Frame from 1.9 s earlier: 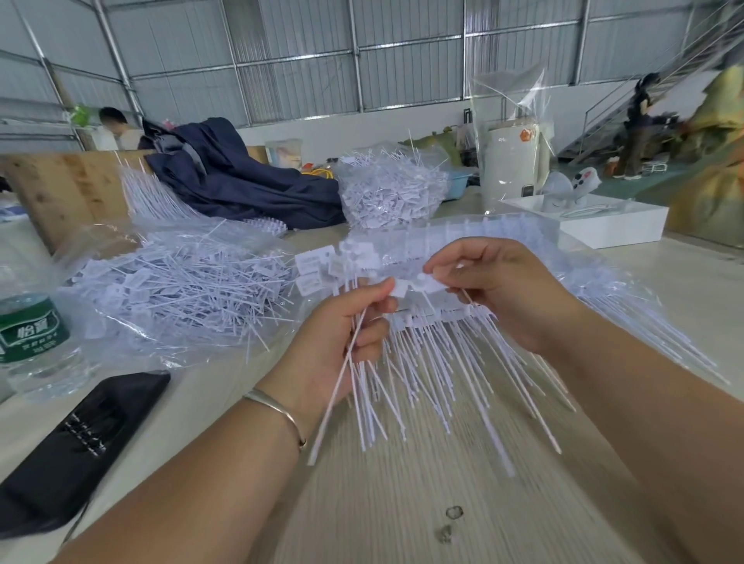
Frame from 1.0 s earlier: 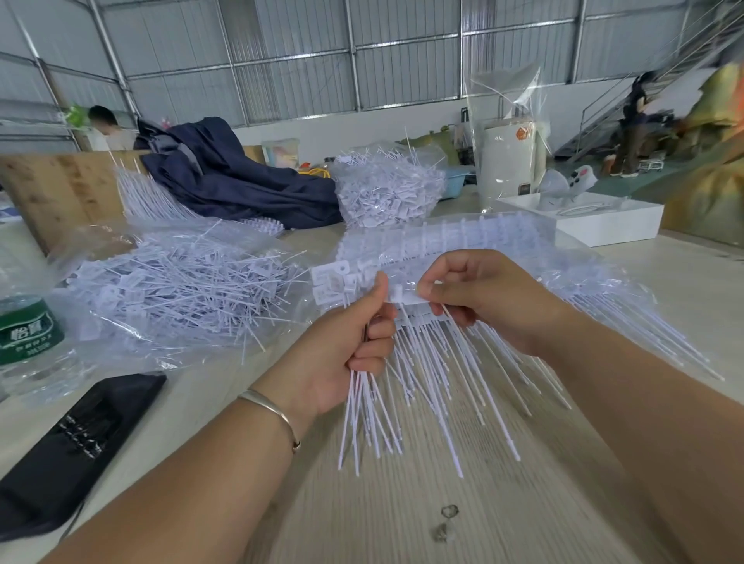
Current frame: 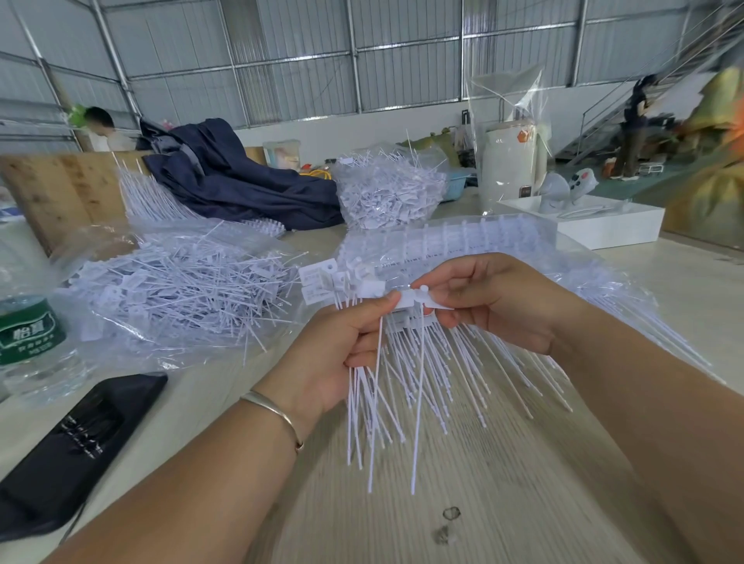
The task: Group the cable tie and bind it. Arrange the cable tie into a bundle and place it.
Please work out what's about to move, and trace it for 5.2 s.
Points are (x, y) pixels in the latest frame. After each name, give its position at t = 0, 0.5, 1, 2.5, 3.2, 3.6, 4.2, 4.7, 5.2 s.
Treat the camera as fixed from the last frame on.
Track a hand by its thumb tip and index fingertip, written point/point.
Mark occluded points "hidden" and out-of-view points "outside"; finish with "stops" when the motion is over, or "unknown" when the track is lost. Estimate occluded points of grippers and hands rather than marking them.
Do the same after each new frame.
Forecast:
bundle of white cable ties: (355, 309) (382, 303) (359, 306) (299, 278) (166, 276) (180, 281) hidden hidden hidden
strip of joined white cable ties: hidden hidden hidden hidden hidden hidden hidden (459, 338) (505, 291)
left hand: (404, 300)/(390, 317) (421, 285)/(430, 307) (410, 304)/(392, 320) (338, 247)/(345, 285) (246, 294)/(266, 303) (310, 294)/(322, 301) (370, 345)/(377, 326) (388, 311)/(400, 309) (393, 338)/(392, 318)
right hand: (434, 300)/(414, 289) (426, 299)/(412, 298) (421, 292)/(413, 290) (359, 309)/(365, 336) (216, 266)/(229, 267) (384, 269)/(373, 288) (450, 332)/(438, 314) (439, 337)/(438, 331) (458, 266)/(491, 271)

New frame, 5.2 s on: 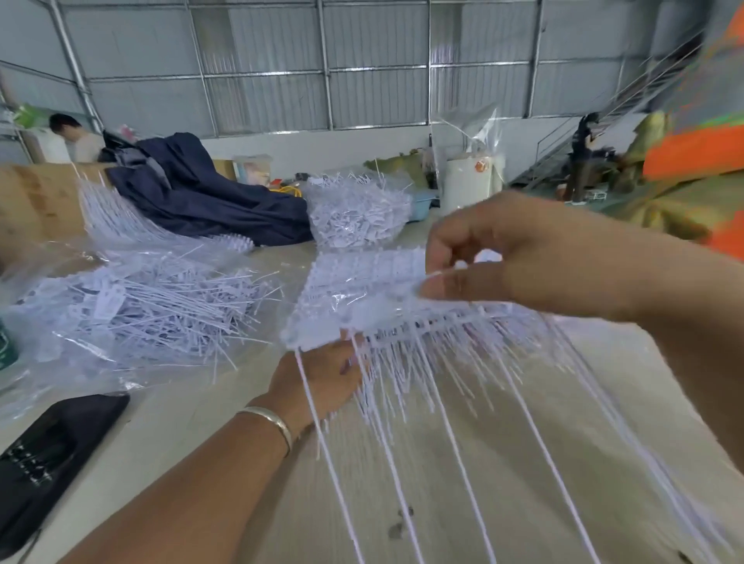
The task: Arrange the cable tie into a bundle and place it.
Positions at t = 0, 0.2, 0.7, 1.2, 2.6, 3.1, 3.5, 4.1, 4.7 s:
strip of joined white cable ties: (448, 316) (458, 196) (480, 259) (410, 344) (410, 351) (414, 363) (409, 358) (400, 361) (407, 356)
bundle of white cable ties: hidden hidden hidden hidden (314, 356) (314, 368) (310, 368) (332, 351) (309, 359)
left hand: (359, 354)/(359, 335) (361, 356)/(363, 329) (294, 293)/(324, 305) (334, 329)/(333, 331) (354, 344)/(329, 333) (365, 321)/(353, 339) (360, 333)/(340, 337) (379, 330)/(381, 332) (344, 323)/(326, 341)
right hand: (409, 296)/(437, 299) (408, 180)/(446, 185) (385, 265)/(398, 258) (399, 316)/(406, 327) (367, 318)/(390, 338) (369, 331)/(394, 335) (377, 323)/(404, 334) (367, 334)/(369, 350) (373, 333)/(390, 339)

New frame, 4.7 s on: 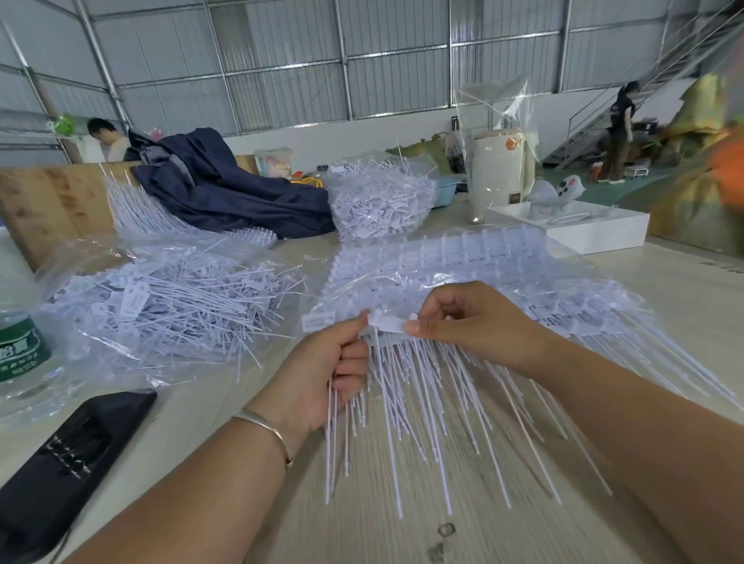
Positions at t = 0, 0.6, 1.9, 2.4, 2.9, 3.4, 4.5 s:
strip of joined white cable ties: (439, 351) (441, 352) (446, 343) (452, 347) (447, 340) (455, 336) (442, 352)
bundle of white cable ties: (334, 355) (338, 360) (337, 349) (349, 351) (345, 351) (370, 351) (351, 347)
left hand: (370, 316)/(351, 335) (395, 327)/(369, 336) (388, 321)/(363, 332) (404, 323)/(373, 339) (397, 318)/(368, 333) (418, 309)/(397, 334) (390, 297)/(375, 324)
right hand: (402, 327)/(420, 333) (414, 323)/(429, 331) (417, 317)/(426, 322) (416, 327)/(431, 325) (429, 317)/(421, 316) (425, 295)/(424, 300) (404, 317)/(399, 314)

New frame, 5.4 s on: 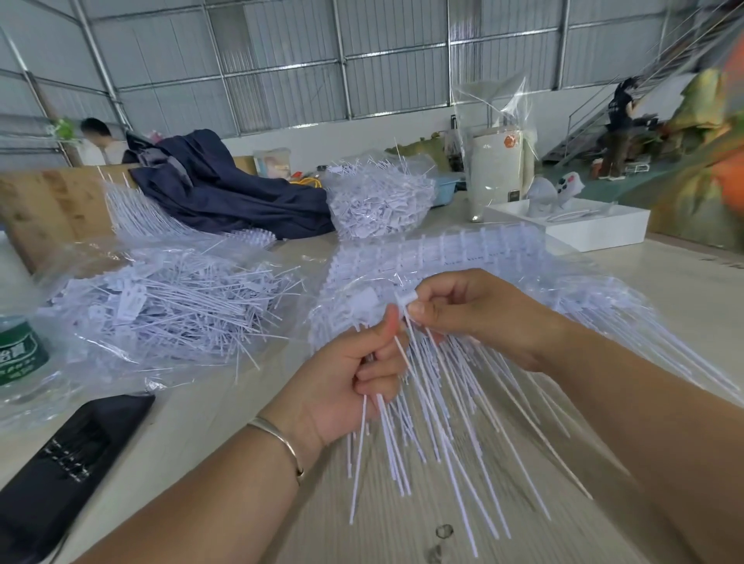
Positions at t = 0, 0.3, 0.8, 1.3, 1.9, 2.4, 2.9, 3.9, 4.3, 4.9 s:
strip of joined white cable ties: (439, 345) (437, 341) (450, 327) (441, 346) (423, 346) (439, 339) (437, 351) (431, 341) (486, 331) (422, 343)
bundle of white cable ties: (370, 349) (364, 350) (343, 345) (346, 345) (361, 346) (333, 343) (345, 349) (361, 348) (335, 343) (344, 333)
left hand: (404, 311)/(405, 327) (402, 307)/(410, 322) (398, 326)/(377, 326) (401, 316)/(393, 330) (409, 299)/(423, 326) (384, 310)/(367, 322) (406, 331)/(388, 337) (406, 309)/(413, 319) (389, 324)/(368, 329) (390, 296)/(370, 327)
right hand: (408, 309)/(411, 325) (403, 301)/(413, 315) (437, 292)/(425, 290) (408, 313)/(398, 307) (400, 312)/(406, 327) (411, 317)/(420, 314) (407, 327)/(409, 322) (408, 311)/(415, 324) (446, 309)/(446, 308) (428, 323)/(417, 321)

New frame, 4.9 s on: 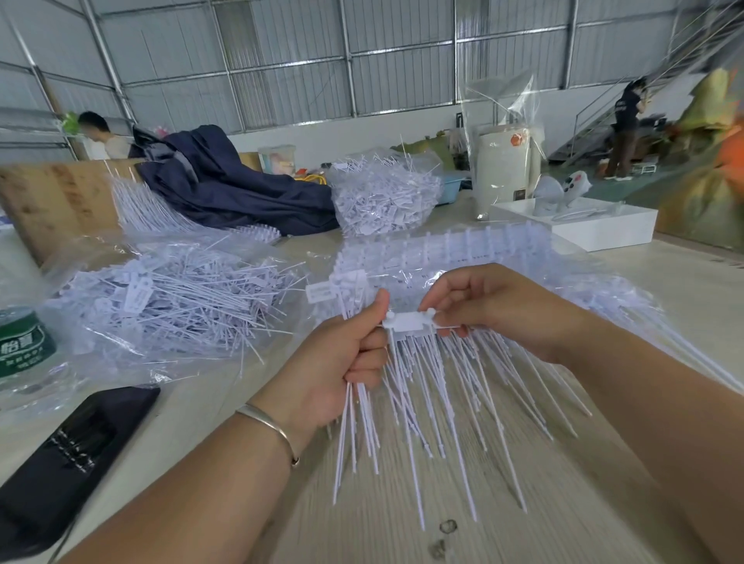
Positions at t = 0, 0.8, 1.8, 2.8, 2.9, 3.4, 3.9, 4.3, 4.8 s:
strip of joined white cable ties: (428, 340) (424, 326) (424, 320) (418, 324) (418, 321) (419, 320) (427, 333) (423, 317) (419, 320)
bundle of white cable ties: (350, 328) (370, 326) (342, 336) (346, 326) (346, 326) (349, 325) (367, 339) (359, 332) (364, 330)
left hand: (396, 292)/(375, 322) (421, 292)/(408, 314) (367, 288)/(369, 322) (407, 314)/(371, 329) (405, 309)/(372, 326) (410, 309)/(384, 325) (434, 328)/(408, 338) (413, 310)/(399, 318) (405, 297)/(420, 323)
right hand: (434, 320)/(422, 317) (419, 303)/(417, 299) (432, 305)/(416, 299) (432, 305)/(430, 301) (434, 303)/(433, 301) (436, 302)/(442, 310) (422, 322)/(411, 326) (427, 290)/(435, 299) (424, 288)/(439, 292)

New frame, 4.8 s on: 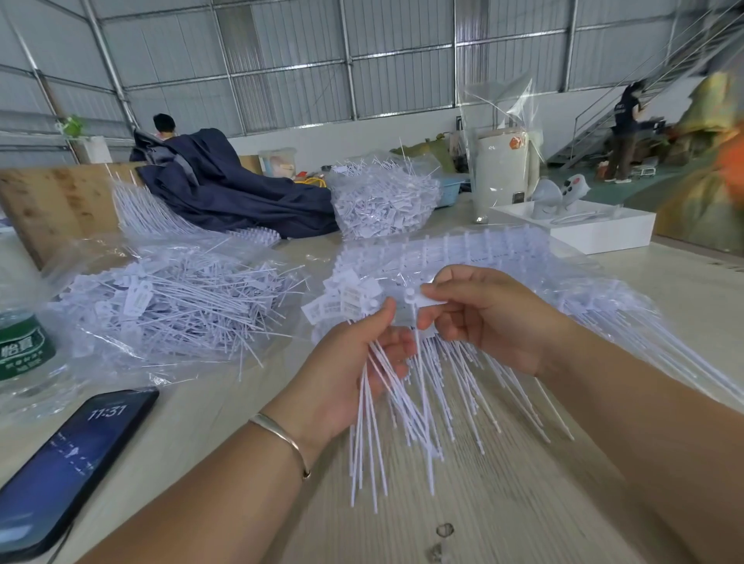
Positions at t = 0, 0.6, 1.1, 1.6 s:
bundle of white cable ties: (362, 334) (346, 330) (342, 274) (256, 244)
left hand: (403, 301)/(418, 327) (365, 270)/(369, 314) (376, 249)/(371, 292) (144, 280)/(119, 247)
right hand: (421, 292)/(436, 296) (388, 318)/(377, 310) (376, 307)/(383, 334) (284, 254)/(298, 273)

